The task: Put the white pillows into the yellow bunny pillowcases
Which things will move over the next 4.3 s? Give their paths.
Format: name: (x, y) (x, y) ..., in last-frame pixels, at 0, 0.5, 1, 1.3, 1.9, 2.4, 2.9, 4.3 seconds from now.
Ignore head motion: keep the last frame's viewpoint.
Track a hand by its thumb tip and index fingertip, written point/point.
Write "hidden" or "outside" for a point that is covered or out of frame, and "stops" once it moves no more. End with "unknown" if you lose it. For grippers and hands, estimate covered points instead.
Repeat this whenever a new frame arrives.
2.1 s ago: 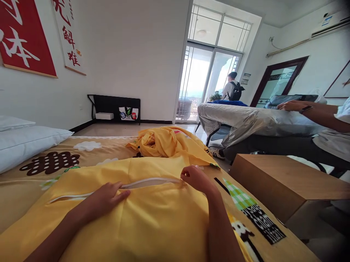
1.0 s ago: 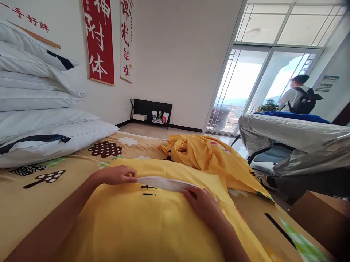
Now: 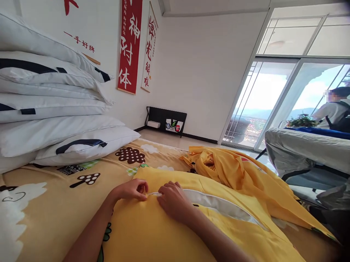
pillow in yellow bunny pillowcase: (183, 218) (177, 217) (178, 217) (178, 219) (177, 221) (175, 229) (202, 230) (221, 243)
left hand: (146, 200)/(146, 194) (141, 198)/(145, 195) (141, 198)/(144, 200) (138, 193)/(143, 189) (143, 197)/(141, 193) (141, 189)/(136, 188) (154, 188)/(146, 187) (267, 246)/(264, 250)
right hand: (160, 199)/(159, 198) (151, 199)/(148, 201) (152, 195)/(149, 197) (148, 194)/(145, 198) (147, 194)/(143, 196) (188, 210)/(189, 217) (268, 214)/(259, 213) (283, 246)/(277, 244)

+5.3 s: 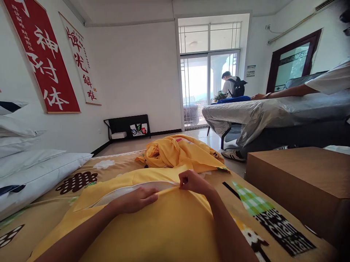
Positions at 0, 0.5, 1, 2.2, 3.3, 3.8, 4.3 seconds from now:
pillow in yellow bunny pillowcase: (145, 217) (144, 220) (149, 220) (139, 222) stops
left hand: (159, 194)/(159, 200) (141, 190)/(139, 203) unknown
right hand: (183, 189)/(183, 189) (185, 189)/(185, 189) (184, 190)/(185, 189) (177, 189)/(189, 196) (179, 186)/(183, 192) (183, 185)/(182, 186) (182, 190)/(179, 190)

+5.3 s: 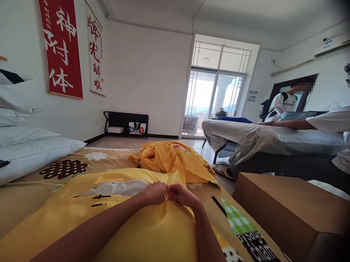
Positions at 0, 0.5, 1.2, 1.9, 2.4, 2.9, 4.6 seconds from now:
pillow in yellow bunny pillowcase: (123, 218) (124, 220) (114, 228) (115, 225) (104, 222) (100, 229) (106, 241)
left hand: (165, 192)/(166, 194) (152, 185)/(152, 189) (118, 182)/(116, 189) (90, 183)/(85, 191) (53, 193)/(51, 199) (43, 199)/(51, 193) (76, 169)/(82, 161)
right hand: (169, 198)/(170, 197) (171, 196)/(175, 197) (139, 197)/(137, 180) (137, 201)/(137, 190) (141, 201)/(141, 193) unknown

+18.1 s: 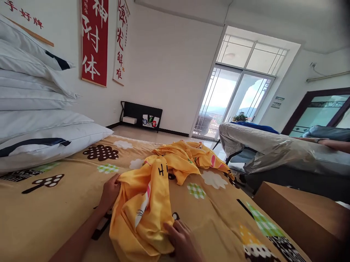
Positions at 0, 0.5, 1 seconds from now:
empty yellow bunny pillowcase: (143, 207) (157, 151) outside
left hand: (122, 180)/(125, 179) (80, 76)/(75, 75) (144, 177)/(142, 177)

